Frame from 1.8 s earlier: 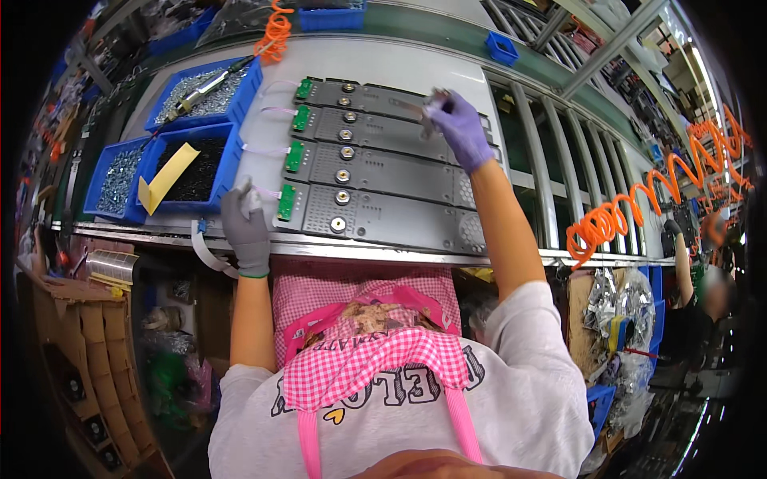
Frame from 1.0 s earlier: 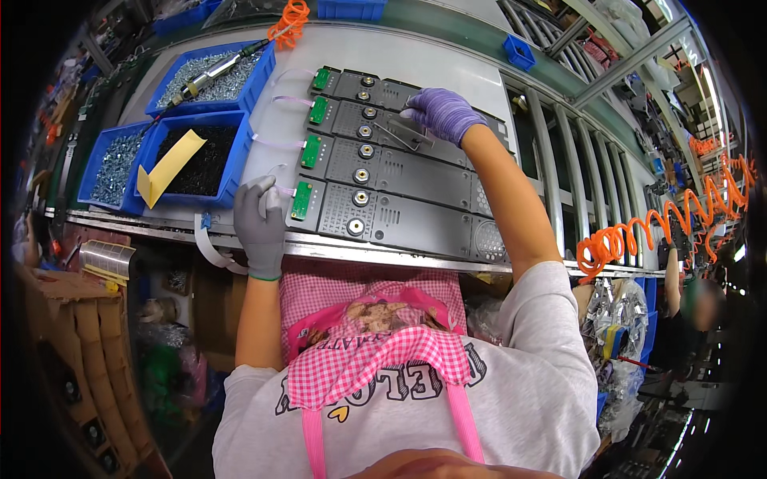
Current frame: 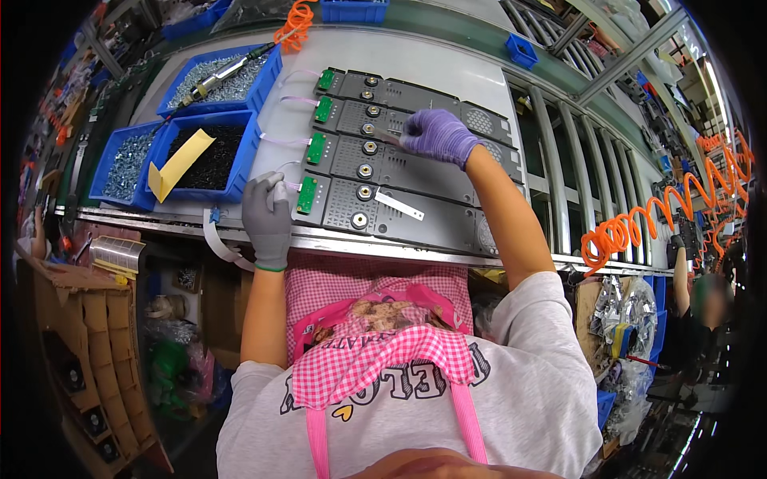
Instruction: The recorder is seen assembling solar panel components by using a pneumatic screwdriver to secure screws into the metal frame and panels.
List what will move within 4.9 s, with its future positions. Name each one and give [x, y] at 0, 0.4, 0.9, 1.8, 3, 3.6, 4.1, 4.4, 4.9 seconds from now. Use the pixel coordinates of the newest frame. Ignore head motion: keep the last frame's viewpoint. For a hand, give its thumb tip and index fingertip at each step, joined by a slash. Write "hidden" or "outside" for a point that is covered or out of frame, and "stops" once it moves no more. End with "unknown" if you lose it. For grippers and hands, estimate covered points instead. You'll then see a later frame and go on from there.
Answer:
long metal bracket: [388, 138] [401, 164] stops
long metal bracket: hidden [427, 126] [397, 87] stops
small metal bracket: hidden hidden hidden hidden [447, 225] [394, 223] stops
left hand: [282, 185]/[281, 176] [280, 187]/[279, 176] [263, 181]/[260, 170] [262, 175]/[251, 161] [279, 184]/[277, 171] [269, 181]/[259, 174] [264, 175]/[251, 163] stops
right hand: [406, 141]/[413, 139] [438, 116]/[430, 111] [429, 175]/[428, 158] [598, 355]/[611, 360] [457, 221]/[455, 214] [474, 233]/[476, 227] [600, 352]/[604, 354] [602, 350]/[605, 351] [599, 344]/[600, 345]

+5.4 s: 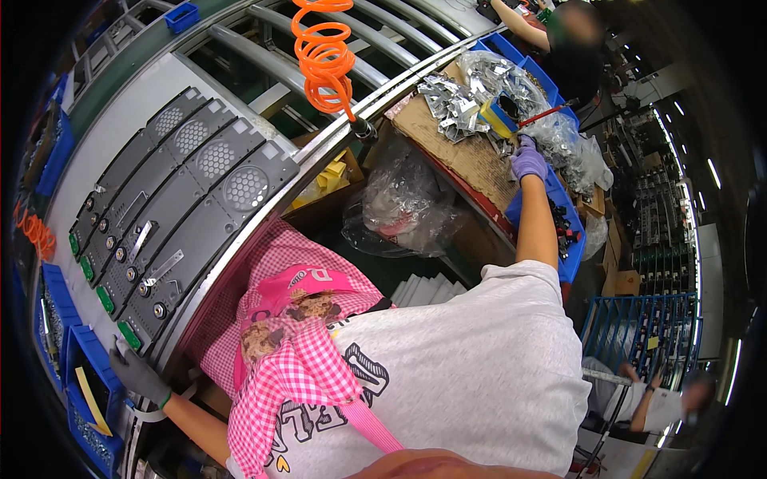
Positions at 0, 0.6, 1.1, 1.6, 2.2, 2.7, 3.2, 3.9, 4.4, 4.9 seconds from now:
pneumatic screwdriver: [48, 326] [48, 326] [48, 326] [48, 326] [38, 298] [52, 192] [84, 147] [129, 97] [123, 102] [121, 121]
small metal bracket: hidden hidden hidden [133, 185] [116, 207] hidden hidden [111, 190] stops
left hand: [121, 342]/[113, 344] [122, 337]/[114, 338] [132, 340]/[123, 334] [80, 376]/[75, 371] unknown
right hand: [514, 152]/[519, 150] [513, 153]/[526, 147] [232, 175]/[232, 171] [115, 191]/[120, 185] [101, 223]/[97, 216] unknown

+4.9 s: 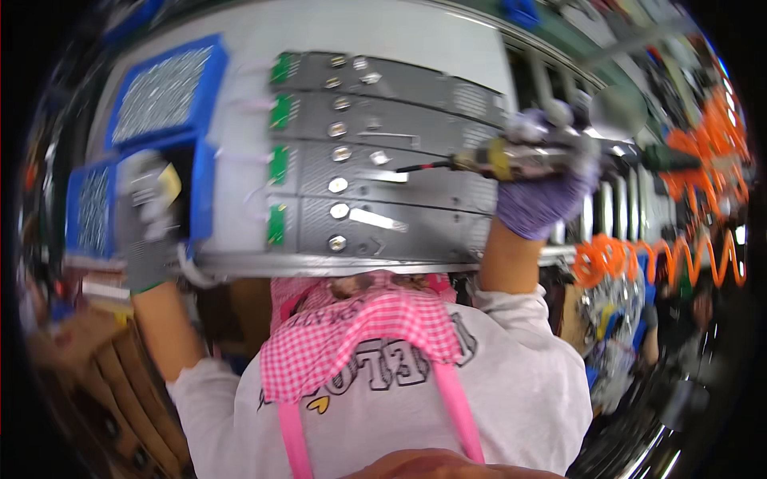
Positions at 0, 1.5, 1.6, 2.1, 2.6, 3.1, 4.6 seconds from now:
pneumatic screwdriver: [551, 159] [489, 150] [489, 149] [509, 170] [557, 128] [564, 91] outside
long metal bracket: [366, 66] [366, 66] [366, 66] [366, 66] [366, 66] hidden [333, 39]
silver screw: hidden [355, 188] [355, 187] [353, 185] [384, 147] [405, 125] [334, 60]
left hand: [146, 176]/[150, 169] [326, 171]/[351, 174] [325, 170]/[352, 175] [321, 178]/[345, 177] [348, 150]/[353, 135] [372, 82]/[376, 84] [333, 39]/[324, 35]
right hand: [587, 146]/[577, 91] [558, 198]/[522, 100] [558, 196]/[522, 100] [566, 230]/[540, 151] [622, 175]/[609, 105] [601, 128]/[585, 64] outside

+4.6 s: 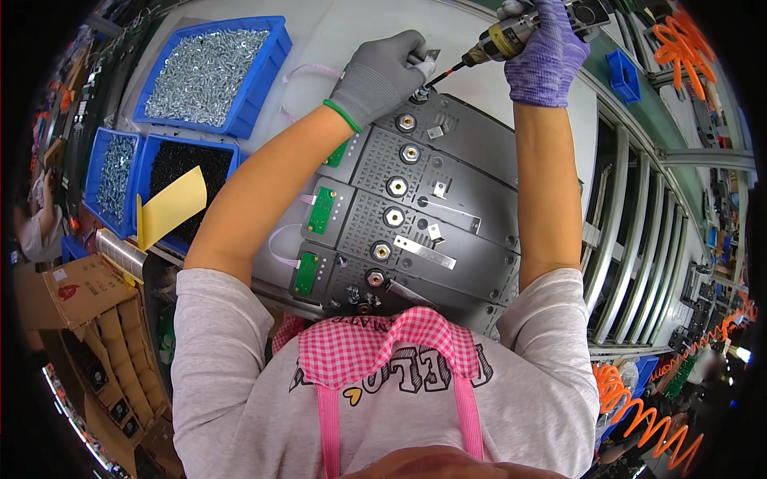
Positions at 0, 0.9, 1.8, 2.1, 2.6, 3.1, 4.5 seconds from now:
pneumatic screwdriver: [533, 29] [462, 26] [455, 35] [453, 34] [496, 15] [481, 16] [594, 237]
left hand: [430, 63]/[420, 54] [431, 54]/[428, 50] [427, 56]/[428, 59] [422, 61]/[427, 56] [429, 66]/[427, 63] [424, 68]/[421, 65] [341, 267]/[344, 258]
right hand: outside outside outside outside [587, 14]/outside outside [664, 291]/[688, 300]

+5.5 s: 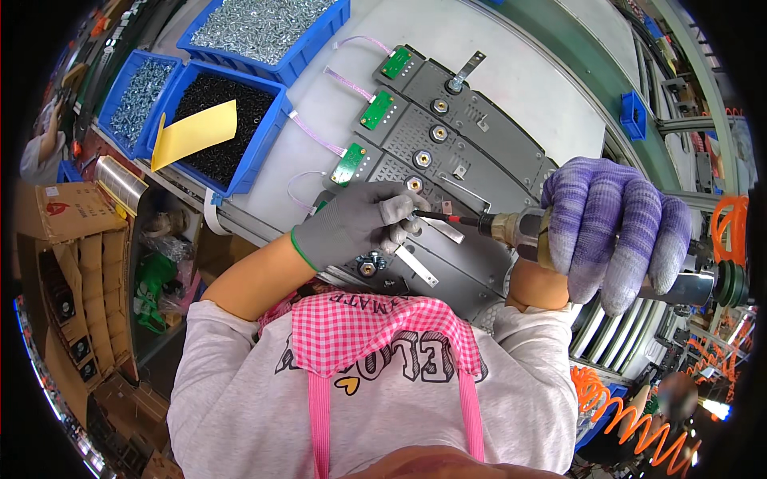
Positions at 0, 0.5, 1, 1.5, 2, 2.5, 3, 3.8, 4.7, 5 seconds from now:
pneumatic screwdriver: [605, 254] [623, 270] [654, 235] [634, 156] [578, 82] [562, 71] [539, 46] [532, 35] [501, 36] [491, 21]
small metal bracket: [483, 123] [483, 123] [482, 124] [445, 105] [445, 111] [442, 110] hidden hidden [439, 108] [443, 104]
silver screw: [416, 212] [453, 194] [530, 155] [506, 111] [454, 99] [447, 98] hidden hidden [461, 94] [465, 90]
left hand: [410, 192]/[424, 208] [426, 153]/[436, 197] [471, 113]/[481, 112] [438, 110]/[458, 83] [440, 113]/[469, 73] [440, 112]/[459, 71] [446, 110]/[450, 83] [448, 117]/[436, 98] [446, 116]/[438, 91] [495, 83]/[471, 42]
right hand: [665, 287]/[662, 292] [665, 309]/[662, 318] [693, 286]/[689, 253] [688, 216]/[667, 131] [641, 124]/[588, 42] [639, 108]/[557, 25] [632, 81]/[510, 16] [613, 47]/[503, 3] [576, 28]/[482, 5] [543, 4]/outside

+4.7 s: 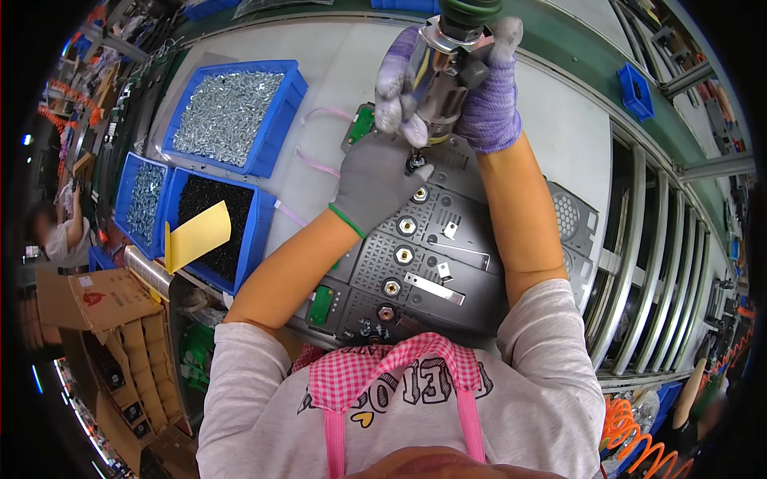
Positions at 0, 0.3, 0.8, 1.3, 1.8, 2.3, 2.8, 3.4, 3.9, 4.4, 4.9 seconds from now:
pneumatic screwdriver: [441, 74] [415, 67] [421, 63] [448, 59] [454, 57] [456, 63] [463, 74] [434, 54] [446, 61] stops
silver screw: [415, 160] [410, 162] [400, 165] [399, 165] [397, 165] hidden hidden [404, 167] [401, 167] [407, 164] [413, 161]
left hand: [425, 170]/[410, 145] [448, 136]/[416, 89] [433, 140]/[433, 98] [424, 169]/[411, 156] [429, 168]/[417, 144] [476, 139]/[432, 73] [464, 158]/[431, 104] [428, 166]/[405, 147] [426, 166]/[407, 150] [421, 165]/[406, 152] [430, 167]/[411, 153]
right hand: [523, 27]/[410, 42] [447, 26]/[426, 24] [450, 82]/outside [399, 76]/[399, 39] [412, 80]/[396, 40] [547, 11]/outside [553, 73]/[426, 7] [395, 65]/[399, 12] [405, 80]/[398, 41] [398, 87]/[389, 47] [397, 90]/[386, 50]

